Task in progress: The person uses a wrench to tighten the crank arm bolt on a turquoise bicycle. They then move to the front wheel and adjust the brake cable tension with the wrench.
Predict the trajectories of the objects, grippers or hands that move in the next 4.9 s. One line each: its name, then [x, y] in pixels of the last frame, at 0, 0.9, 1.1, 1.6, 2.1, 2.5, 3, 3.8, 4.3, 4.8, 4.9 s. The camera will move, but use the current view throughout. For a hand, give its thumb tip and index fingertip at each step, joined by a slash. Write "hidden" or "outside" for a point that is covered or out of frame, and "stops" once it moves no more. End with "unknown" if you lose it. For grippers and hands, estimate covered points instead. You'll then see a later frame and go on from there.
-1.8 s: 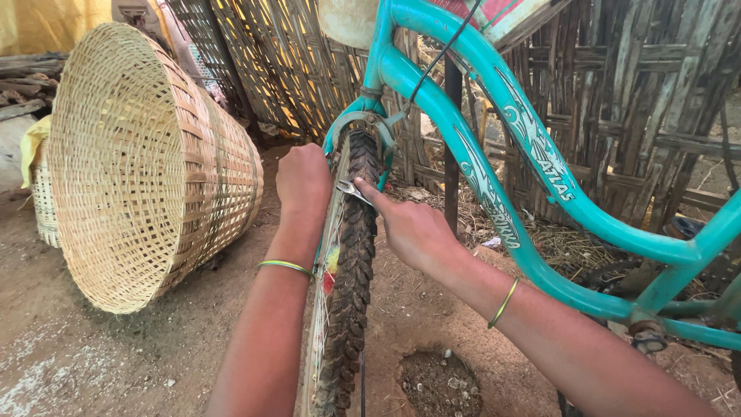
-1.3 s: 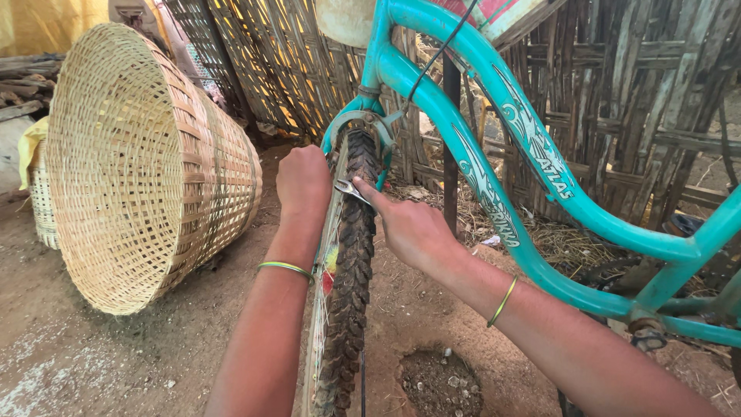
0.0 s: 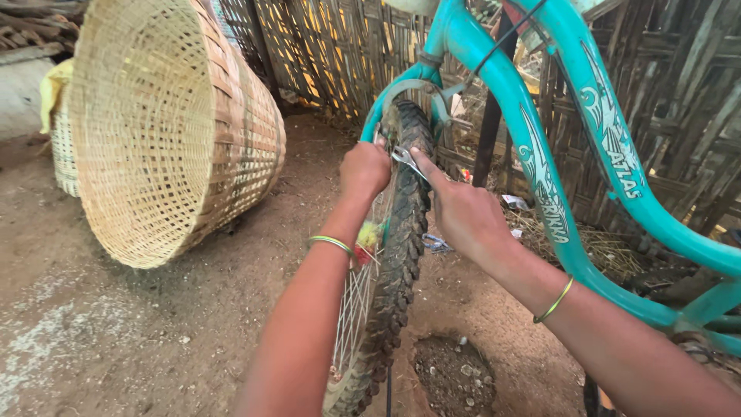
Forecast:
thin metal spanner: [379, 139] [353, 108] [355, 129] [356, 134] [360, 136] [358, 141] [357, 139] [367, 137] [373, 135] stops
left hand: [382, 139]/[377, 161] [354, 114]/[343, 124] [351, 131]/[343, 141] [349, 140]/[350, 156] [355, 144]/[352, 148] [352, 152]/[348, 153] [353, 154]/[346, 158] [360, 144]/[358, 148] [377, 138]/[373, 154] [376, 140]/[374, 161] [378, 143]/[376, 162]

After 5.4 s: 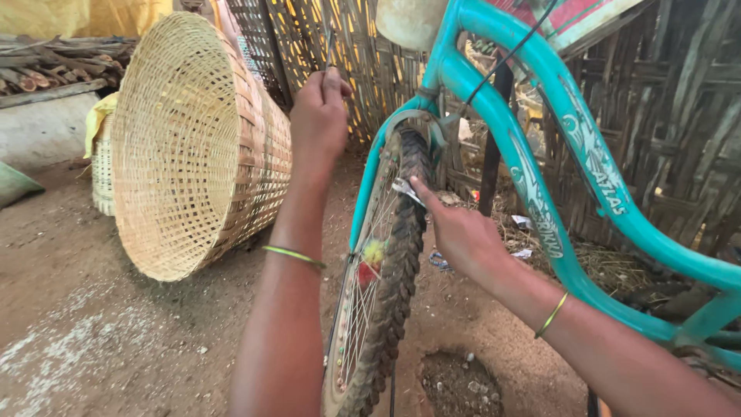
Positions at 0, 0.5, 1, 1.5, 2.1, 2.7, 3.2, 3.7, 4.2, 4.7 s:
thin metal spanner: [330, 54] [361, 149] [376, 159] [376, 161] [375, 160] [378, 160] [385, 153] [382, 155] [380, 157] [361, 120]
left hand: [333, 80]/[344, 100] [357, 161]/[353, 168] [371, 167]/[372, 173] [368, 174]/[365, 172] [368, 181]/[366, 176] [370, 177]/[369, 178] [378, 168]/[376, 171] [383, 170]/[382, 170] [371, 175]/[371, 164] [354, 132]/[353, 137]

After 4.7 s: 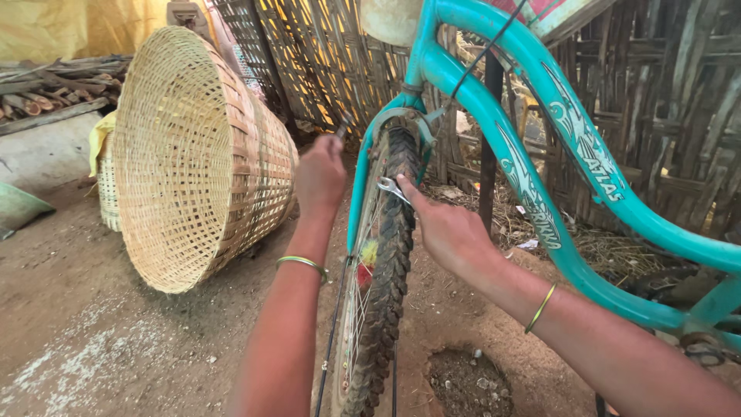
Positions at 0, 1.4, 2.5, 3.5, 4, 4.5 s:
thin metal spanner: [342, 129] [360, 167] [363, 166] [365, 162] [361, 164] hidden
left hand: [336, 141]/[336, 146] [356, 179]/[355, 172] [364, 179]/[359, 181] [362, 171]/[356, 174] [357, 168]/[354, 173] [352, 160]/[350, 162]

